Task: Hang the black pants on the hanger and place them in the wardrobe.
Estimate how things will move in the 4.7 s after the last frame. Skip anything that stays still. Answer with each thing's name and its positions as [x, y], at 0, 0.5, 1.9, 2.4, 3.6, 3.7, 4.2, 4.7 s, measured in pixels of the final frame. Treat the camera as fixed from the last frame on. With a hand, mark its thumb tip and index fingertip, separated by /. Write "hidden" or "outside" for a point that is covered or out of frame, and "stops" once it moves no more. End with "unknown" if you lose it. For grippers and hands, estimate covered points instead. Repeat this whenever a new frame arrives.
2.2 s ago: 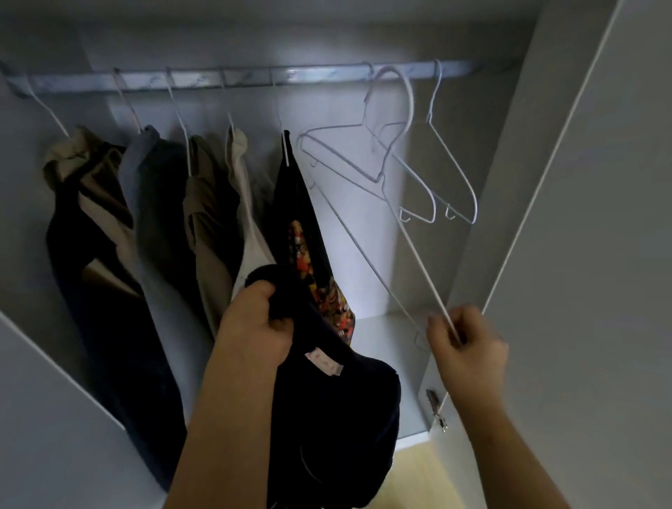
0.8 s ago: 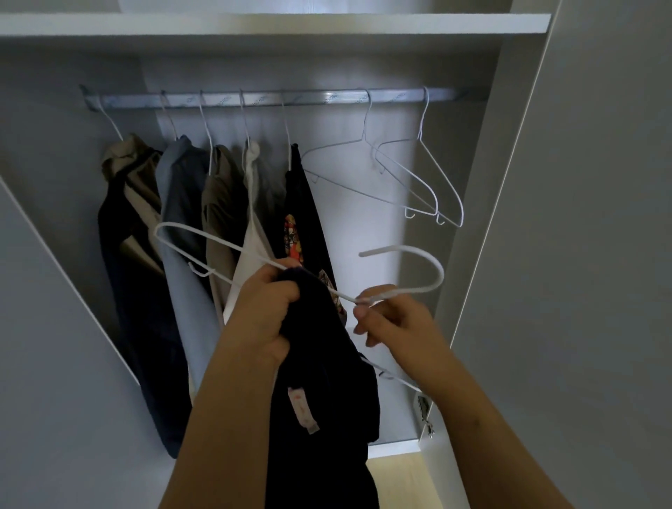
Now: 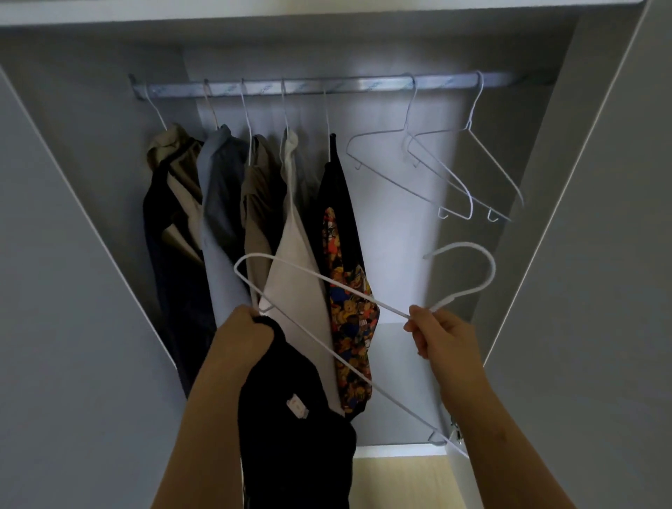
black garment with white piping: [294, 430] [282, 423] [352, 393] [351, 384] [303, 396] [308, 397] [334, 393] [340, 408]
white wire hanger: [378, 336] [381, 344] [418, 309] [417, 258] [304, 311] [316, 307] [354, 296] [357, 303]
left hand: [259, 333]/[267, 329] [233, 307]/[225, 305] [364, 287]/[367, 269] [353, 253]/[349, 237] [250, 312]/[255, 307] [265, 305]/[269, 296] [309, 297]/[312, 283] [300, 299]/[306, 282]
right hand: [412, 303]/[403, 332] [436, 306]/[434, 334] [402, 258]/[423, 290] [352, 313]/[370, 329] [446, 332]/[447, 325] [438, 328]/[433, 314] [386, 313]/[410, 267] [419, 314]/[440, 282]

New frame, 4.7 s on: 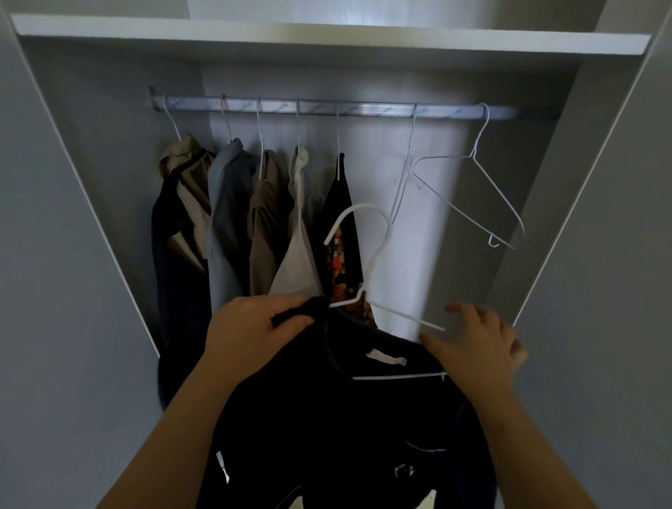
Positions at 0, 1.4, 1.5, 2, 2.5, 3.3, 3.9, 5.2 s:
black garment with white piping: [341, 425] [365, 433] [360, 435] [373, 437] [344, 433] [407, 467] [463, 454] [394, 252]
white wire hanger: [362, 320] [376, 332] [383, 328] [386, 338] [370, 322] [451, 390] [478, 368] [378, 129]
black top with colorful patterned sleeves: [341, 252] [341, 252] [341, 252] [341, 252] [341, 252] [341, 252] [341, 252] [322, 209]
left hand: [309, 313]/[313, 297] [307, 334]/[299, 335] [294, 324]/[279, 333] [348, 333]/[340, 345] [334, 308]/[324, 322] [393, 352]/[395, 343] [404, 328]/[412, 327] [341, 193]/[350, 177]
right hand: [421, 334]/[443, 304] [444, 333]/[426, 335] [453, 333]/[432, 333] [468, 334]/[451, 321] [402, 326]/[394, 320] [451, 388]/[475, 418] [482, 380]/[483, 390] [378, 134]/[374, 131]

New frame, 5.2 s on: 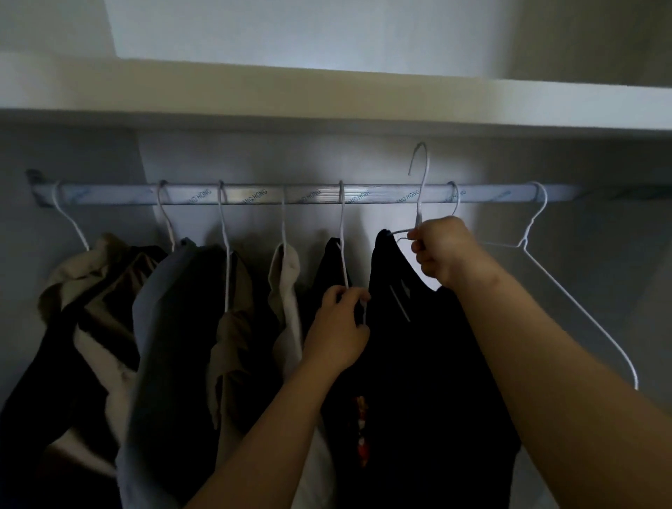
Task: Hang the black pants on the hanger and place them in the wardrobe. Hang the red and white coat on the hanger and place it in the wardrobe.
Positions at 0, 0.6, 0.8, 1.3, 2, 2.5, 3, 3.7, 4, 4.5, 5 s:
black garment with white piping: [430, 383] [418, 406] [397, 406] [400, 403] [389, 388] [374, 387] stops
white wire hanger: [416, 229] [396, 255] [393, 259] [416, 255] [401, 261] hidden hidden hidden hidden hidden hidden
black top with colorful patterned sleeves: [346, 383] [350, 388] [345, 388] [339, 401] [352, 431] [315, 394] stops
left hand: [360, 323]/[370, 294] [363, 334]/[366, 295] [355, 335]/[350, 288] [337, 345]/[331, 292] [378, 438]/[354, 383] outside unknown
right hand: [414, 235]/[412, 233] [401, 300]/[403, 280] [395, 327]/[396, 299] [421, 322]/[416, 322] [421, 443]/[422, 418] outside unknown

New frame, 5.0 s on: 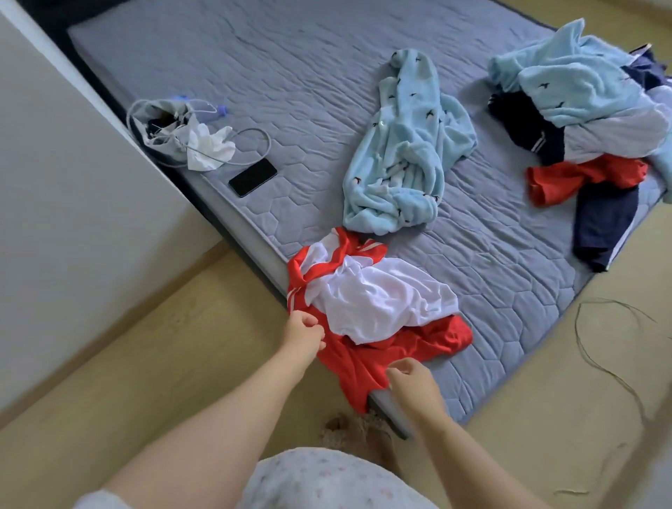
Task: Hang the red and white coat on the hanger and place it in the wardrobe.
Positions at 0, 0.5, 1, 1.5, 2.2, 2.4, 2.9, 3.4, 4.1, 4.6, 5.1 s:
red and white coat: [373, 310] [376, 304] [376, 305] [377, 326] [372, 346] [299, 349] outside hidden hidden hidden hidden
left hand: [313, 330]/[316, 322] [321, 280]/[316, 266] [335, 297]/[331, 300] [345, 321]/[367, 299] [238, 293]/[246, 253] [35, 387]/[13, 322] unknown
right hand: [391, 370]/[384, 365] [385, 320]/[379, 318] [370, 311]/[366, 310] [359, 295]/[357, 296] [369, 297]/[352, 288] [320, 287]/[302, 299] outside unknown

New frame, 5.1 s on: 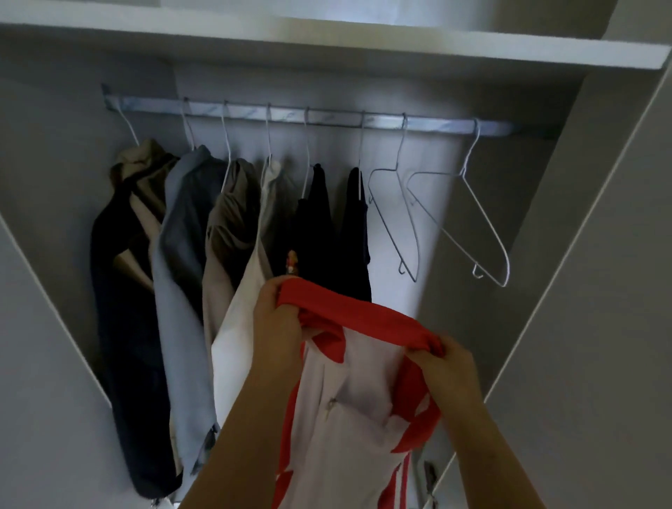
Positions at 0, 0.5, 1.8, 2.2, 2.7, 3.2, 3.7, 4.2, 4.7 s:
red and white coat: [352, 394] [345, 289] [360, 348] [400, 435] outside outside outside outside outside
white wire hanger: [396, 208] [397, 200] [434, 250] [502, 293] [484, 453] outside outside outside outside
left hand: [287, 297]/[301, 279] [301, 217]/[304, 202] [335, 259]/[340, 241] [385, 290]/[401, 281] [438, 375]/[488, 405] [441, 452]/[491, 467] [337, 368]/[347, 366] [324, 327]/[329, 339] [445, 461]/[461, 436]
right hand: [409, 347]/[408, 343] [402, 243]/[413, 233] [453, 312]/[456, 340] [543, 416]/[559, 465] outside outside outside outside outside

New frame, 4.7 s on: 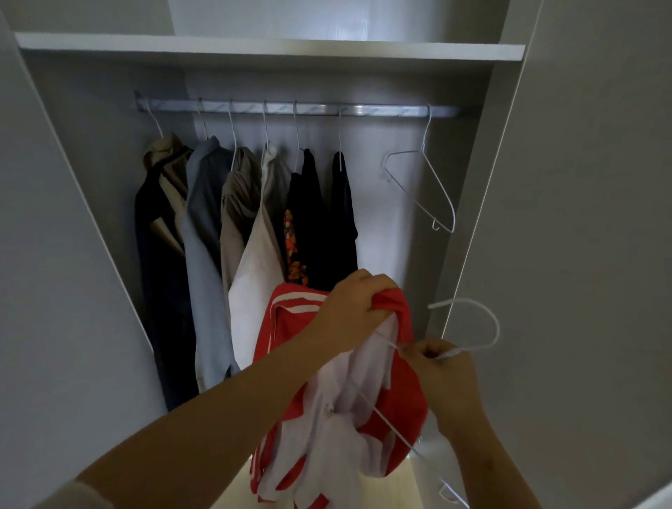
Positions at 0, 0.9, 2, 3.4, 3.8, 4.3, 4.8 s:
red and white coat: [336, 399] [342, 394] [325, 405] [319, 417] [334, 416] [364, 430] [359, 421]
white wire hanger: [394, 383] [418, 308] [318, 313] [326, 322] [327, 312] [387, 334] [371, 315]
left hand: [382, 302]/[392, 290] [377, 284]/[356, 272] [271, 298]/[282, 295] [340, 308]/[336, 311] [345, 303]/[347, 309] [348, 330]/[343, 318] [329, 318]/[322, 313]
right hand: [400, 343]/[404, 364] [455, 368]/[463, 381] [444, 355]/[440, 362] [381, 351]/[386, 345] [430, 326]/[422, 328] [443, 326]/[431, 344] [440, 320]/[434, 338]

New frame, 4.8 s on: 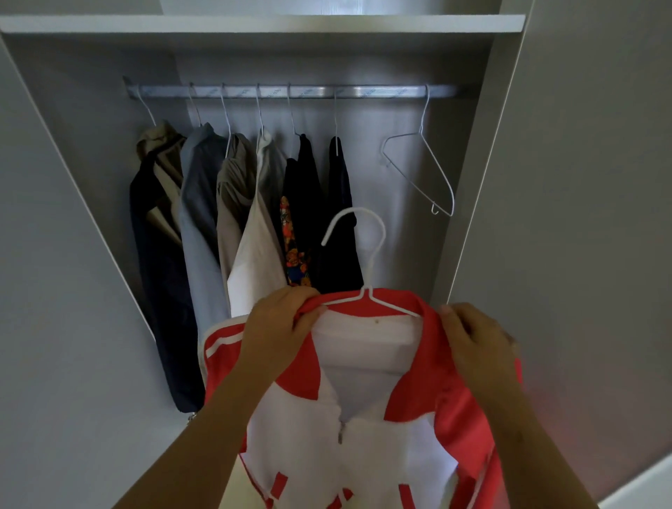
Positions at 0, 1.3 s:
red and white coat: [357, 404] [441, 358]
white wire hanger: [368, 299] [440, 287]
left hand: [325, 303]/[319, 298] [356, 268]/[362, 264]

